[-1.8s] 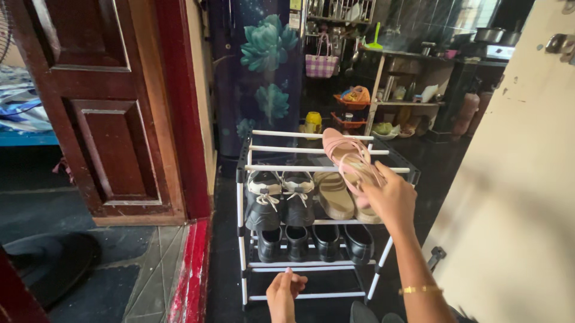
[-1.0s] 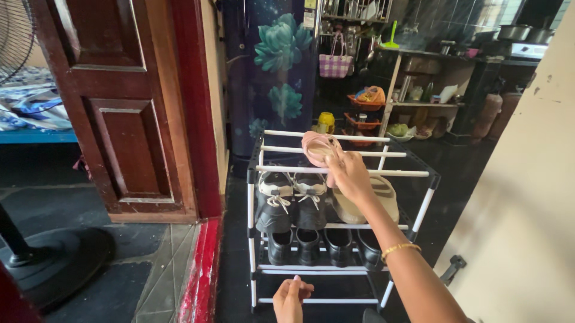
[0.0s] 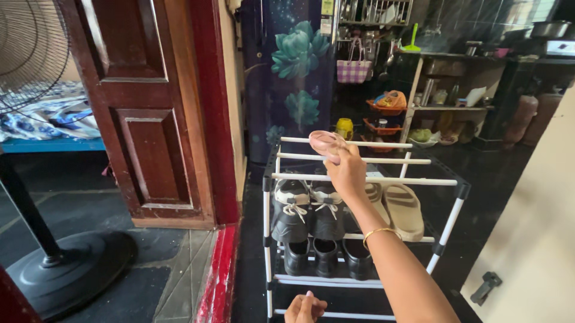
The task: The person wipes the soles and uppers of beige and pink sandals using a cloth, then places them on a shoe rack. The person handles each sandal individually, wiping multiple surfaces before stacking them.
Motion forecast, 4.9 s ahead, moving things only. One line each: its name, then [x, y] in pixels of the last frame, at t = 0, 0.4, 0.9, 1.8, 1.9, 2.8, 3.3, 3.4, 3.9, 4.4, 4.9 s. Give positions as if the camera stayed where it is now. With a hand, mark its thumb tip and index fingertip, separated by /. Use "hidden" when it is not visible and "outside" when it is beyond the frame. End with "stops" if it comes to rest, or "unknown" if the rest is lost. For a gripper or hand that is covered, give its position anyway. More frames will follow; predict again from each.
pink heeled sandal: hidden hidden hidden hidden hidden outside outside outside [320, 304] [306, 315] [310, 313]
left hand: [308, 292]/[314, 304] [308, 291]/[314, 303] [307, 291]/[313, 302] [310, 290]/[315, 302] [308, 287]/[314, 299] [298, 289]/[306, 299] [294, 297]/[304, 307] [294, 297]/[303, 307] [310, 305]/[304, 297] [284, 304]/[282, 298] [288, 308]/[283, 308]
right hand: [325, 159]/[333, 144] [318, 167]/[326, 154] [330, 163]/[329, 153] [334, 162]/[339, 155] [356, 168]/[360, 162] outside outside outside [324, 322]/outside [355, 315]/[348, 316] outside

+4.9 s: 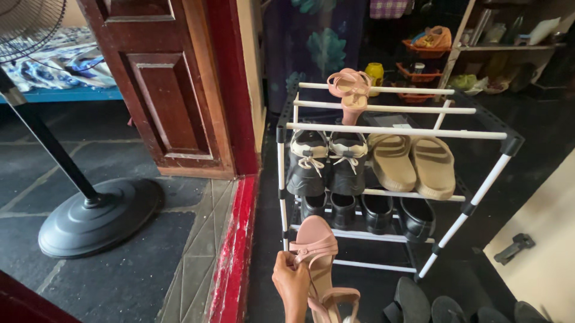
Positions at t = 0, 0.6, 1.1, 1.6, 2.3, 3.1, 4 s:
pink heeled sandal: [320, 268] [324, 265] [335, 263] [343, 284] [344, 278] [348, 273] [339, 265]
off-white cloth: [347, 294] [336, 256] [329, 248] [362, 250] [357, 245] [381, 240] [366, 250]
left hand: [297, 263]/[293, 263] [319, 263]/[307, 271] [319, 260]/[312, 267] [332, 261]/[328, 261] [334, 266]/[330, 265] [326, 267]/[324, 268] [323, 261]/[319, 268]
right hand: [353, 295]/[353, 290] [342, 266]/[345, 250] [328, 269]/[330, 251] [359, 264]/[350, 248] [363, 258]/[361, 243] [377, 248]/[385, 234] [361, 263]/[371, 249]

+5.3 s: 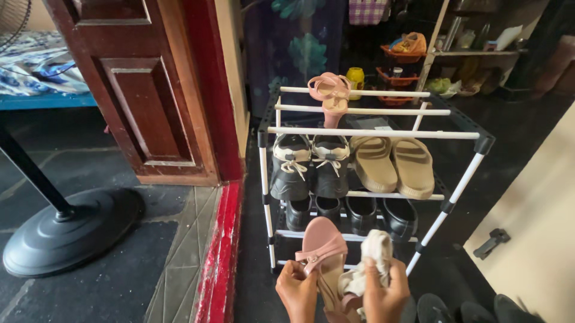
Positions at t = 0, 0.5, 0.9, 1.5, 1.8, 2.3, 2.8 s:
pink heeled sandal: [329, 268] [324, 266] [331, 274] [335, 272] [322, 265] [269, 254] [302, 247]
off-white cloth: [371, 263] [357, 277] [374, 264] [370, 280] [367, 282] [360, 279] [340, 261]
left hand: [316, 266]/[306, 276] [309, 265]/[301, 274] [310, 269]/[306, 266] [312, 267]/[301, 269] [325, 263]/[325, 259] [301, 269]/[293, 253] [326, 288]/[322, 280]
right hand: [369, 261]/[380, 258] [363, 279]/[359, 275] [376, 263]/[387, 253] [362, 268]/[375, 256] [357, 273]/[372, 263] [370, 266]/[382, 249] [337, 265]/[340, 253]

